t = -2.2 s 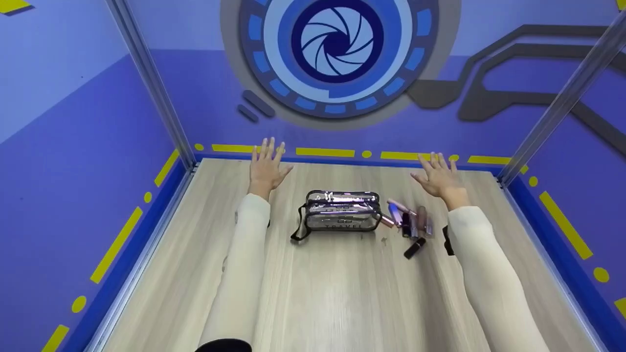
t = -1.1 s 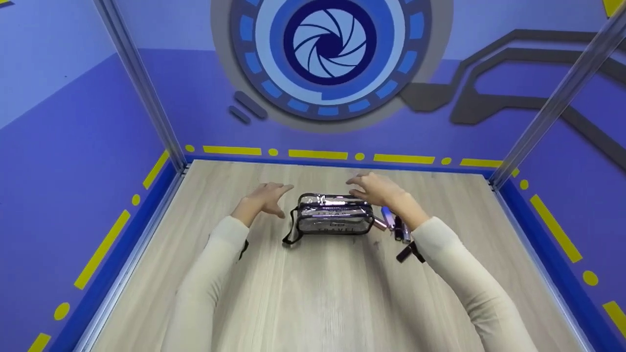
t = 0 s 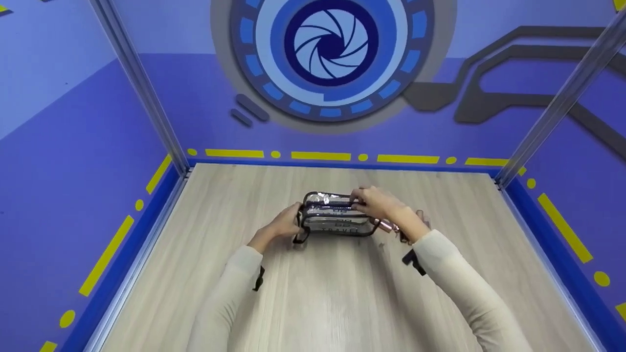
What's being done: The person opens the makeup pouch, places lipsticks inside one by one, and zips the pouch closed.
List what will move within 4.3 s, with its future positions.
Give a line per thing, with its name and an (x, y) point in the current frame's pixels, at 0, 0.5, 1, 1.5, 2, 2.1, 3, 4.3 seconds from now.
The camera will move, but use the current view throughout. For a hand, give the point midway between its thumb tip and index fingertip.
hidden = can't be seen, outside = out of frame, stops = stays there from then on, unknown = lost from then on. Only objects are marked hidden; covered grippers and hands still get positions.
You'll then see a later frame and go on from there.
clear makeup pouch with black trim: (338, 214) (347, 212) stops
left hand: (309, 224) (323, 214) (329, 213) (325, 215) (325, 218) (325, 217) (323, 220) (318, 217)
right hand: (354, 208) (333, 195) (329, 209) (331, 212) (328, 209) (328, 210) (325, 210) (335, 196)

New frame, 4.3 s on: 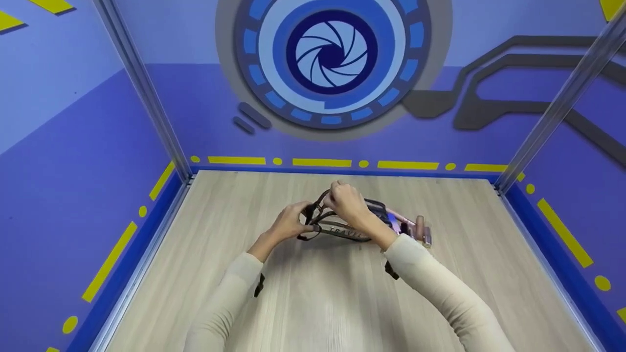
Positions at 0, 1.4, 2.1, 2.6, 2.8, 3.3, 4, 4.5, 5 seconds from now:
clear makeup pouch with black trim: (350, 217) (340, 220) stops
left hand: (320, 222) (314, 223) (311, 222) (310, 219) (311, 217) (329, 206) (327, 204) stops
right hand: (336, 201) (327, 218) (352, 214) (381, 214) (381, 215) (377, 213) (381, 224) (385, 228) (384, 231)

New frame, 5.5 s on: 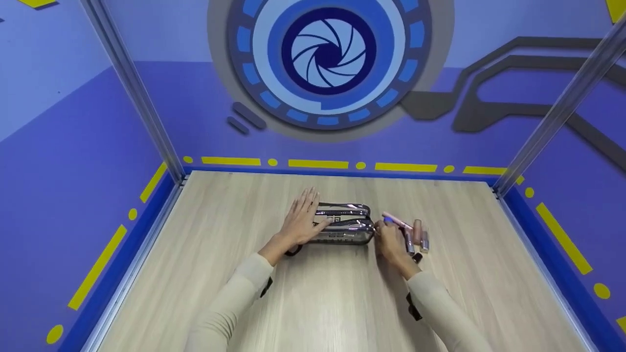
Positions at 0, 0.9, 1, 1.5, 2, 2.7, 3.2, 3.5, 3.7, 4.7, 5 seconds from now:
rose-gold metallic lipstick: hidden (349, 211) (345, 219) (340, 222) hidden hidden hidden hidden hidden hidden hidden
blue and pink gradient lip tube: (388, 221) (388, 221) (388, 221) (388, 221) (388, 221) (388, 221) (388, 223) (387, 223) (385, 216) (342, 219) (340, 224)
right hand: (381, 234) (354, 214) (350, 219) (347, 225) (349, 227) (392, 223) (394, 232) (393, 228) (388, 219) (348, 221) (347, 225)

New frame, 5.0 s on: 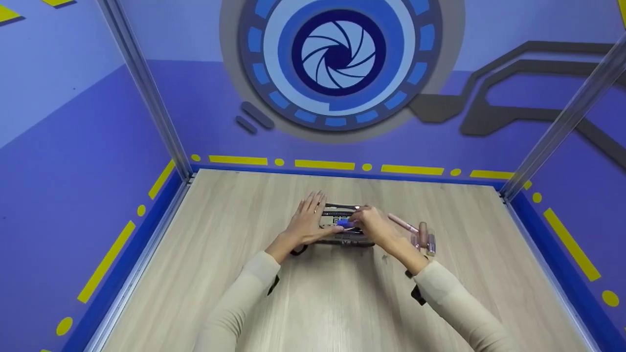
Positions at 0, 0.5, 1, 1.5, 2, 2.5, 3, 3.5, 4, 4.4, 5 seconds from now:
black lipstick with gold band: (409, 238) (409, 238) (393, 236) (381, 235) (389, 233) (392, 223) (380, 201) (357, 209) (351, 222) (351, 225) hidden
right hand: (354, 226) (365, 214) (382, 232) (381, 238) (389, 239) (393, 224) (383, 203) (363, 212) (361, 225) (361, 226) (403, 217)

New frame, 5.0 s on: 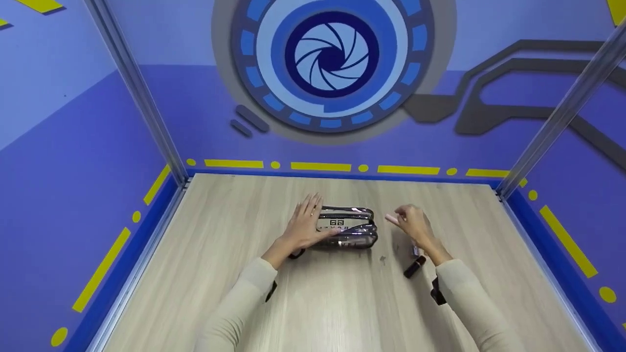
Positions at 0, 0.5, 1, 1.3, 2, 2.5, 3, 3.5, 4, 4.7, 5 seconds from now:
slim pale pink lip tube: (395, 221) (394, 220) (393, 220) (394, 219) (384, 200) (352, 214) (343, 226) hidden hidden hidden hidden
right hand: (400, 217) (401, 225) (403, 225) (402, 225) (396, 208) (366, 218) (359, 227) (383, 211) (432, 231) (433, 239) (434, 240)

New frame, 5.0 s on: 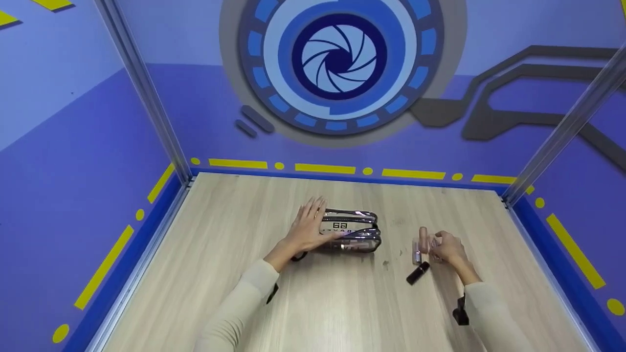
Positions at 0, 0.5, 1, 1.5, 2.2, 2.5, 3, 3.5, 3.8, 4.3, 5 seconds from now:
silver and mauve lip gloss: (433, 249) (433, 248) (435, 245) (433, 226) (369, 217) (362, 220) (356, 230) hidden hidden hidden hidden
right hand: (438, 246) (433, 244) (438, 247) (435, 225) (372, 217) (364, 223) (363, 229) (377, 221) (411, 218) (425, 234) (428, 230)

